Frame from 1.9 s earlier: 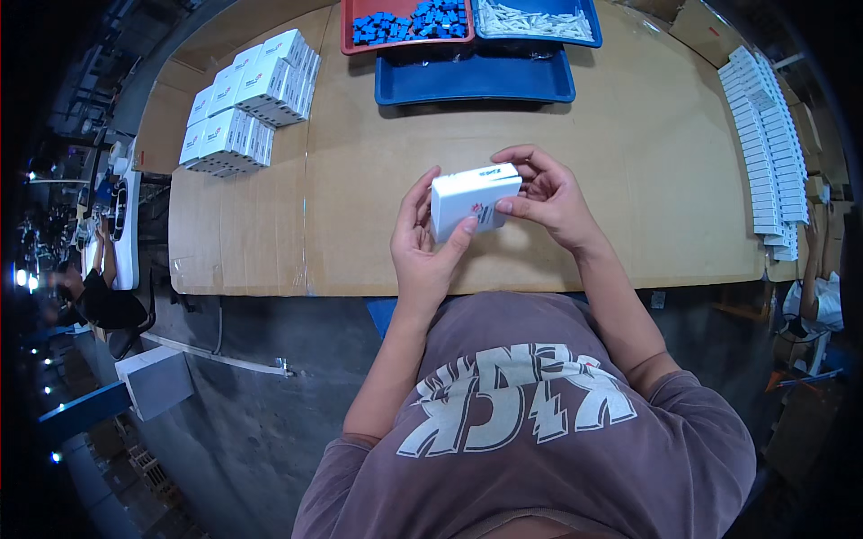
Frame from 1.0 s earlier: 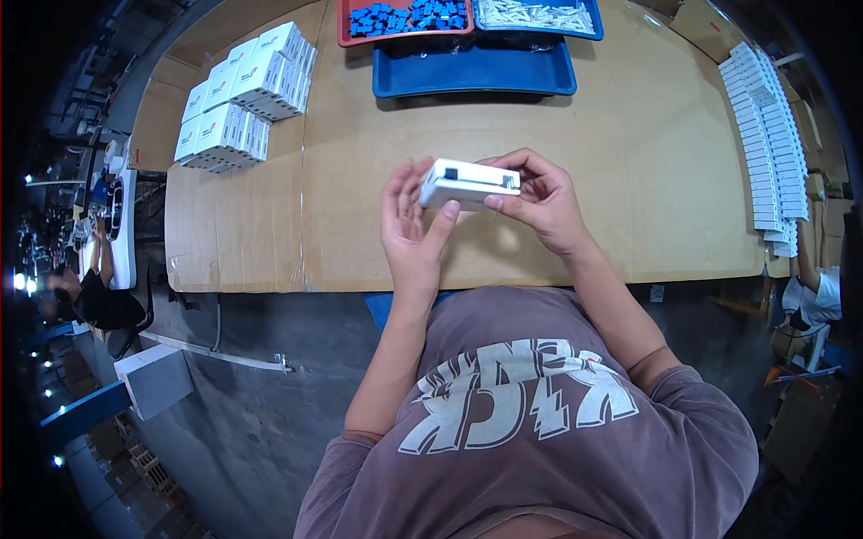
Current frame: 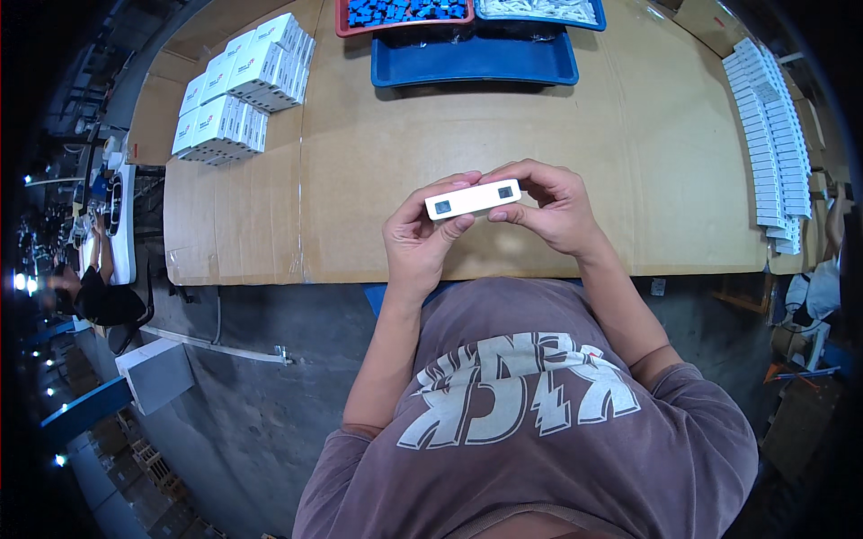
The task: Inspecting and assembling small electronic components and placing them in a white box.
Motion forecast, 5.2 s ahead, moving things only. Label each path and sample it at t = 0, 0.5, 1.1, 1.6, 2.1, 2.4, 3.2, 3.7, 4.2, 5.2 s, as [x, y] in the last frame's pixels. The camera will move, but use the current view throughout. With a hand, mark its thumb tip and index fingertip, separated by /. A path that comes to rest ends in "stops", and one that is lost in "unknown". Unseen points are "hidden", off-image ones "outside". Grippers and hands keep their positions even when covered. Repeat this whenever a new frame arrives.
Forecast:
white square plastic terminal box: [473, 199] [474, 202] [464, 190] [453, 183] [458, 190] [460, 196] [473, 193] [512, 146] [527, 187] [814, 139]
left hand: [475, 219]/[463, 185] [472, 217]/[459, 191] [466, 202]/[448, 174] [456, 207]/[455, 186] [437, 190]/[435, 174] [443, 191]/[443, 182] [444, 197]/[490, 203] [509, 230]/[505, 195] [505, 225]/[496, 200] [619, 251]/[630, 206]
right hand: [492, 217]/[487, 184] [492, 222]/[483, 192] [483, 208]/[481, 182] [485, 204]/[470, 168] [479, 183]/[473, 168] [477, 187]/[472, 178] [506, 173]/[486, 151] [507, 169]/[508, 131] [516, 190]/[528, 152] [757, 104]/[784, 127]

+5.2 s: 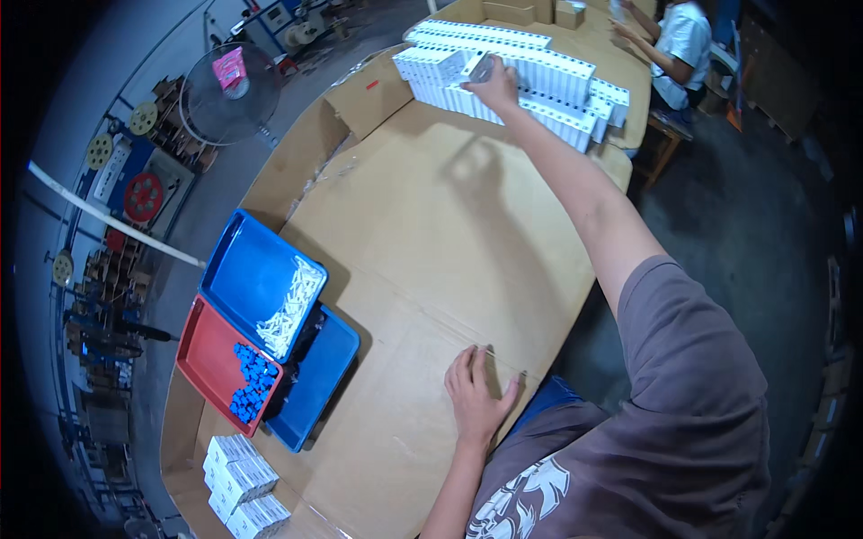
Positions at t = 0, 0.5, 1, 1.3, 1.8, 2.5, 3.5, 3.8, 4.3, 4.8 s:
white square plastic terminal box: [479, 67] [455, 67] [451, 72] [451, 88] stops
white square plastic terminal box: [218, 450] [218, 450] [218, 450] [218, 450] [218, 450] [218, 450] [218, 450] [209, 453] [178, 486] [217, 526]
left hand: [514, 377]/[482, 349] [522, 377]/[486, 351] [523, 374]/[486, 349] [523, 368]/[487, 346] [518, 362]/[483, 344] [433, 497]/[424, 494] outside outside stops
right hand: [461, 91]/[491, 61] [441, 79]/[474, 57] [447, 82]/[468, 66] [456, 103]/[462, 76] [472, 315]/[464, 311] [455, 393]/[448, 389] [200, 438]/[198, 421] [210, 449]/[211, 422] [175, 462]/[166, 447] [217, 483]/[195, 467]

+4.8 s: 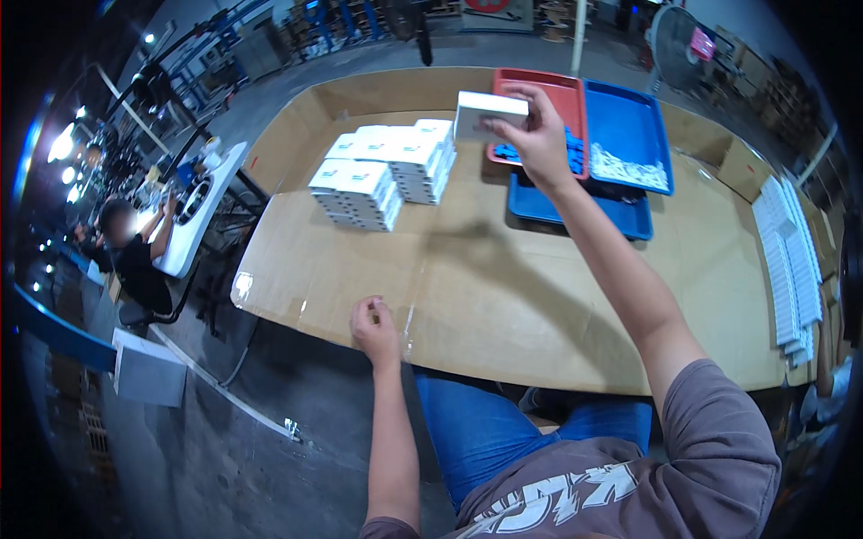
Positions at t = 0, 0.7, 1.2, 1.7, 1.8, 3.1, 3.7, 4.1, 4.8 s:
white square plastic terminal box: [491, 117] [599, 360] [586, 370] [584, 368] [585, 368] [560, 356] [567, 361] [569, 363] [576, 357]
left hand: [378, 302]/[379, 302] [580, 331]/[591, 337] [570, 350]/[587, 352] [569, 350]/[587, 350] [568, 350]/[585, 350] [559, 347]/[541, 321] [567, 356]/[550, 323] [570, 361]/[554, 326] [580, 369]/[549, 314]
right hand: [489, 123]/[502, 95] [595, 357]/[596, 319] [576, 394]/[584, 345] [581, 398]/[581, 343] [583, 397]/[582, 342] [565, 373]/[562, 345] [571, 380]/[570, 351] [576, 380]/[574, 351] [594, 359]/[579, 337]

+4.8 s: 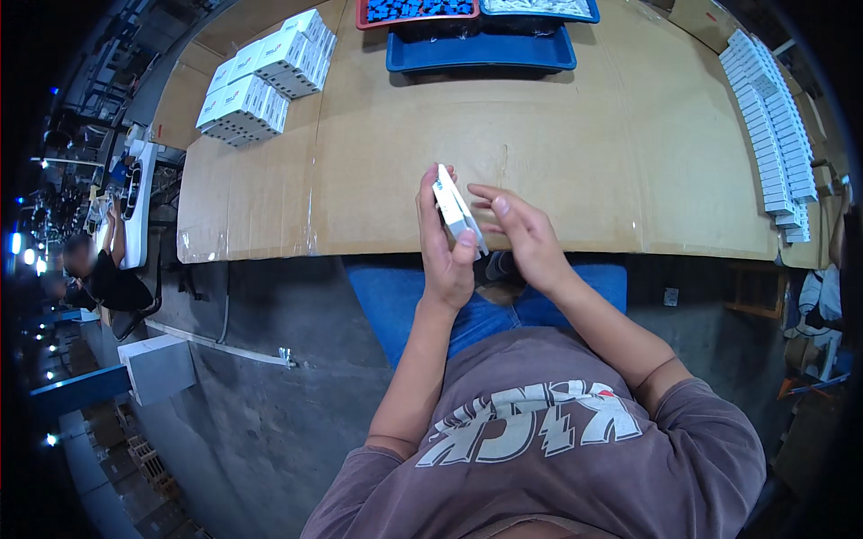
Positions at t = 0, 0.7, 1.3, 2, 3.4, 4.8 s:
white square plastic terminal box: [458, 212] [455, 231] [458, 241] [487, 224] [471, 199] [486, 183]
left hand: [469, 226]/[429, 168] [456, 259]/[437, 190] [452, 262]/[441, 199] [445, 204]/[480, 194] [460, 199]/[473, 183] [501, 217]/[450, 143]
right hand: [493, 212]/[473, 188] [460, 243]/[455, 210] [472, 242]/[457, 214] [489, 260]/[478, 192] [494, 232]/[483, 190] [514, 170]/[488, 175]

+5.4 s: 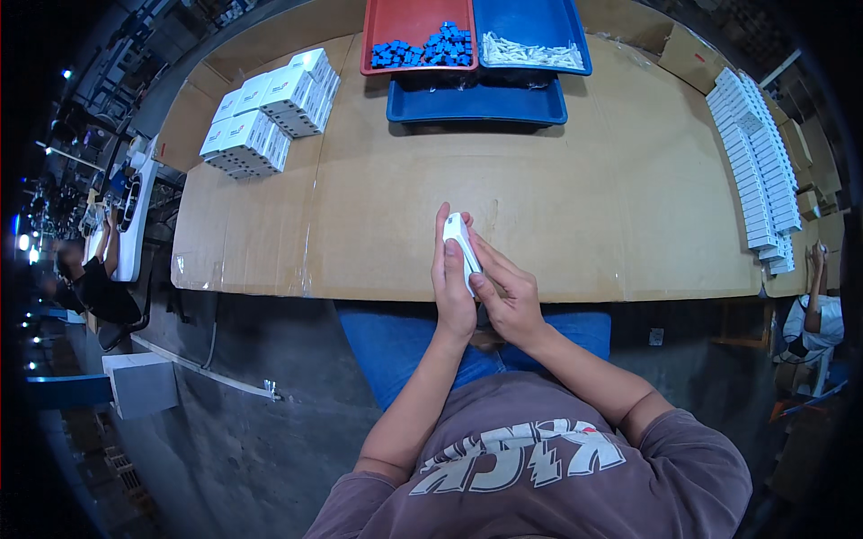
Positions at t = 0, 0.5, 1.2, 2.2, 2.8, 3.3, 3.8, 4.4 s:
white square plastic terminal box: [462, 253] [467, 258] [472, 264] [473, 269] [464, 256] [491, 274] [490, 276] [466, 254]
left hand: [442, 240]/[446, 210] [452, 255]/[456, 212] [447, 282]/[456, 211] [472, 296]/[460, 231] [468, 285]/[438, 220] [458, 250]/[498, 241] [459, 251]/[498, 243] [450, 247]/[474, 239]
right hand: [469, 279]/[468, 242] [481, 283]/[478, 246] [503, 245]/[468, 254] [475, 274]/[466, 251] [488, 256]/[466, 242] [483, 310]/[477, 246] [484, 311]/[481, 250] [490, 283]/[478, 246]

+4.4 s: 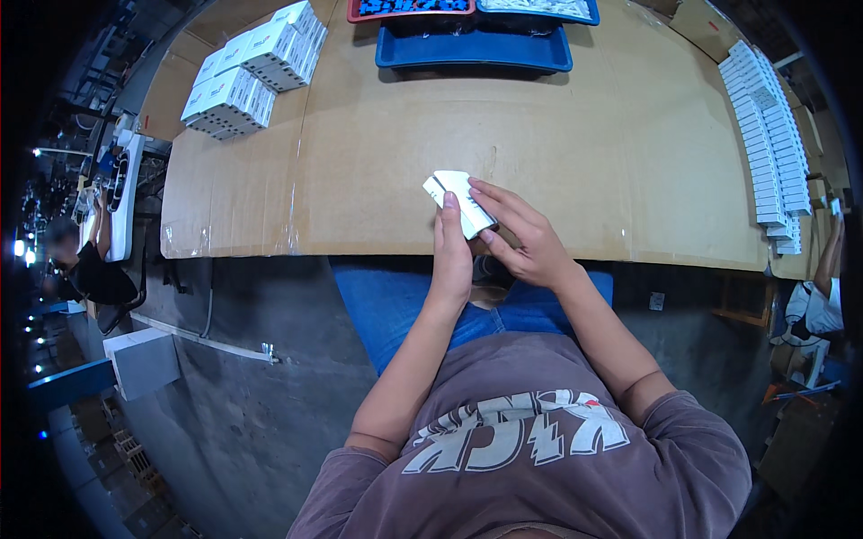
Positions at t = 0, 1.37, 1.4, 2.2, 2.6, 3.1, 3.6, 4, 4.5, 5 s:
white square plastic terminal box: [460, 203] [457, 202] [459, 198] [462, 202] [463, 200] [469, 219] [469, 220] [473, 236] [476, 223] [490, 243]
left hand: [443, 196]/[470, 188] [466, 216]/[424, 165] [478, 221]/[424, 161] [439, 201]/[448, 163] [442, 200]/[446, 160] [453, 239]/[459, 175] [491, 240]/[451, 175] [475, 253]/[459, 191] [496, 259]/[450, 177] [453, 212]/[502, 210]
right hand: [487, 234]/[474, 194] [492, 210]/[473, 192] [497, 199]/[476, 189] [473, 235]/[473, 192] [481, 227]/[475, 187] [498, 203]/[464, 209] [477, 218]/[471, 202] [477, 237]/[465, 213] [493, 212]/[461, 215] [478, 284]/[469, 208]

